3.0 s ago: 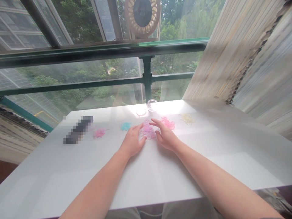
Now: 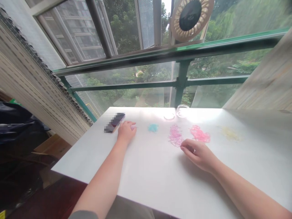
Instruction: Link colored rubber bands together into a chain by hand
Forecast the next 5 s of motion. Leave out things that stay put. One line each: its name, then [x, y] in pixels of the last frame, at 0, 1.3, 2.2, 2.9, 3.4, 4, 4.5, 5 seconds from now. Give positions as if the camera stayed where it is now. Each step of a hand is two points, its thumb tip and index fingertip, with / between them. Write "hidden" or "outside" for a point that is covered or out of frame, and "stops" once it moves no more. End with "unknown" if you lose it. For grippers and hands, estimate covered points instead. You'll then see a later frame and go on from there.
small pink rubber band: [133, 128] [183, 144] [181, 147] [182, 145] [181, 145] [181, 145] [175, 140] [173, 138]
left hand: [135, 127]/[136, 124] [184, 144]/[182, 143] [180, 147]/[180, 148] [178, 147]/[179, 146] [178, 145]/[178, 145] [177, 146]/[177, 146] [173, 141]/[175, 142] [172, 138]/[172, 139]
right hand: [183, 149]/[183, 152] [186, 144]/[184, 145] [185, 149]/[182, 151] [187, 146]/[187, 147] [187, 147]/[187, 148] [188, 148]/[186, 149] [189, 143]/[187, 144] [187, 139]/[183, 141]

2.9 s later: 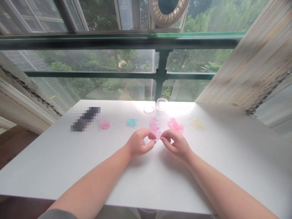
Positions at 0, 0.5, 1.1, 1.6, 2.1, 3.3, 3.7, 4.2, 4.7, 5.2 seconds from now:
small pink rubber band: [158, 139] [158, 138] [157, 139] [152, 134] [151, 133] hidden hidden hidden hidden hidden
left hand: [154, 141]/[156, 140] [154, 139]/[154, 139] [153, 140]/[154, 140] [150, 136]/[152, 136] [149, 133]/[150, 133] [150, 137]/[146, 140] [110, 117]/[111, 118] [109, 125]/[109, 123] [106, 123]/[107, 123] [104, 119]/[106, 119]
right hand: [163, 139]/[163, 141] [162, 141]/[162, 141] [163, 141]/[161, 142] [165, 136]/[163, 137] [164, 132]/[161, 134] [164, 134]/[165, 137] [164, 135]/[163, 136] [163, 136]/[163, 138] stops

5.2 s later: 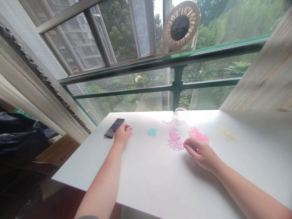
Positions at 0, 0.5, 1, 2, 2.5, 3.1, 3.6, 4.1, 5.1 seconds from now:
small pink rubber band: hidden [130, 128] [182, 142] [181, 148] [180, 147] [180, 147] [180, 147] [179, 145] [173, 138]
left hand: [129, 128]/[130, 128] [131, 127]/[132, 127] [181, 143]/[180, 142] [180, 151]/[179, 147] [177, 148]/[178, 148] [177, 148]/[178, 149] [177, 149]/[178, 149] [176, 148]/[178, 148] [171, 140]/[174, 139]
right hand: [186, 146]/[186, 149] [185, 147]/[185, 150] [185, 147]/[183, 144] [186, 150]/[184, 150] [185, 149]/[185, 150] [185, 149]/[185, 150] [185, 149]/[185, 149] [187, 150]/[184, 147] [190, 144]/[187, 141]

